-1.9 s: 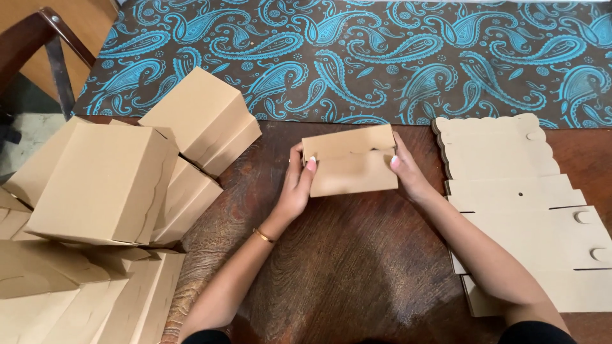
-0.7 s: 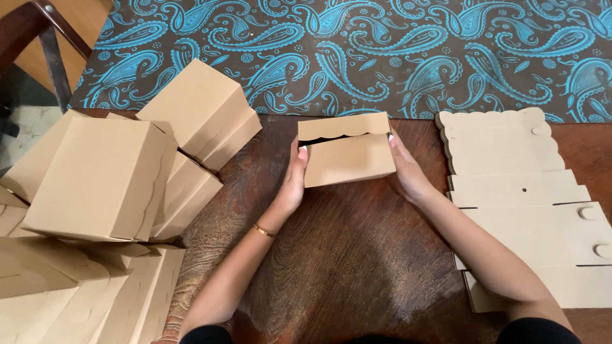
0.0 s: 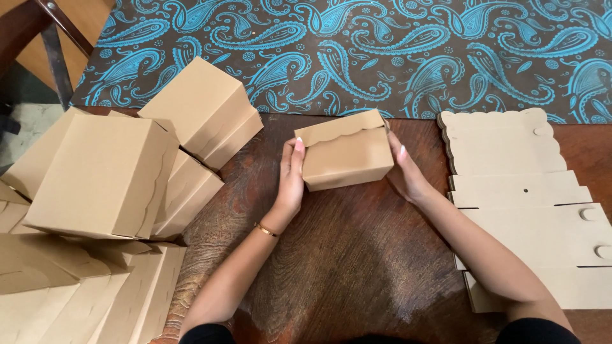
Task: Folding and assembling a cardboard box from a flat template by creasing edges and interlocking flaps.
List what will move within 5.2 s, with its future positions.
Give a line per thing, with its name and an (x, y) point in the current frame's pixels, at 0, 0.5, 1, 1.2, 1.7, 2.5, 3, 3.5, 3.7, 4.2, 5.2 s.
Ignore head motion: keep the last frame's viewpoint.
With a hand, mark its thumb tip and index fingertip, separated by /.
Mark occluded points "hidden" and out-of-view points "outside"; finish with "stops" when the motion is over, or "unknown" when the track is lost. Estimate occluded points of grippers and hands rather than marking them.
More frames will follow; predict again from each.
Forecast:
folded brown cardboard box: (344, 150) (342, 153) (349, 152) (348, 152) (348, 152) (349, 152) (351, 157) (347, 153) (355, 159) stops
left hand: (295, 144)/(306, 141) (292, 142)/(307, 138) (330, 164)/(308, 131) (327, 162)/(311, 134) (327, 162)/(311, 134) (327, 162)/(311, 135) (324, 161)/(311, 134) (335, 183)/(302, 127) (341, 189)/(320, 145) stops
right hand: (402, 141)/(374, 118) (382, 159)/(373, 128) (391, 144)/(377, 131) (389, 143)/(376, 130) (388, 144)/(376, 131) (387, 144)/(375, 130) (379, 155)/(379, 114) (368, 173)/(378, 120) (365, 178)/(380, 122) (377, 176)/(384, 122) (375, 176)/(383, 121)

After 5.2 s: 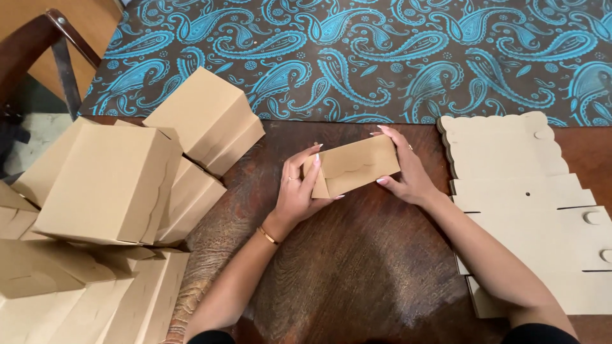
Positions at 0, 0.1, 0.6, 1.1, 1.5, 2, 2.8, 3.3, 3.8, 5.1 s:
folded brown cardboard box: (354, 166) (354, 166) (353, 161) (371, 109) (311, 74) (213, 87) (189, 96) stops
left hand: (343, 194)/(322, 155) (344, 193)/(322, 155) (339, 190)/(306, 142) (340, 185)/(323, 149) (340, 183)/(327, 151) (323, 169)/(323, 150) (327, 173)/(320, 173) (330, 174)/(327, 166) (333, 173)/(330, 167) (333, 171)/(332, 164)
right hand: (376, 182)/(383, 128) (376, 183)/(383, 128) (373, 178)/(380, 126) (400, 139)/(419, 107) (345, 107)/(368, 68) (262, 106)/(264, 73) (249, 113)/(238, 71) (285, 121)/(279, 81) (453, 106)/(457, 101) (473, 112)/(479, 115)

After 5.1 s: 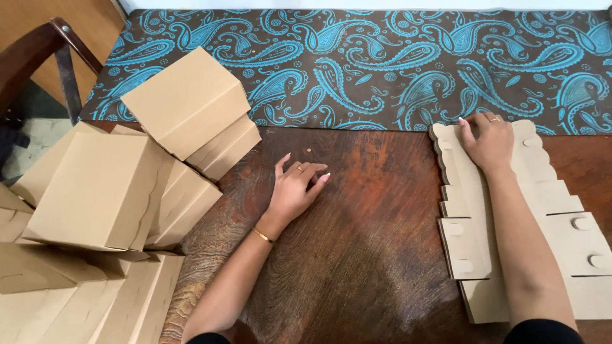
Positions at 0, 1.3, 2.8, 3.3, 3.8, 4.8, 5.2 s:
flat scalloped cardboard box template: (519, 219) (518, 218) hidden hidden (446, 222) (347, 230) (350, 227)
left hand: (325, 176)/(325, 169) (325, 176)/(324, 169) (327, 182)/(326, 175) (332, 187)/(332, 174) (311, 166)/(318, 159) (346, 260)/(336, 206) (346, 252)/(337, 203)
right hand: (462, 120)/(468, 123) (460, 121)/(480, 128) unknown

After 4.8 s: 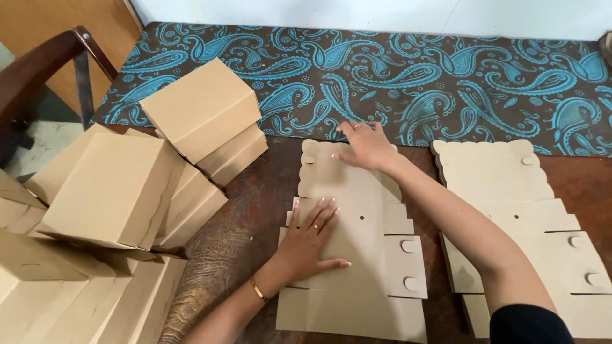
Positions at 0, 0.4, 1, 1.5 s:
left hand: (348, 267)/(339, 213) (349, 259)/(341, 210) (350, 263)/(341, 213) (344, 343)/(360, 262)
right hand: (340, 156)/(341, 131) (336, 163)/(341, 134) (329, 161)/(348, 148) (327, 164)/(348, 148)

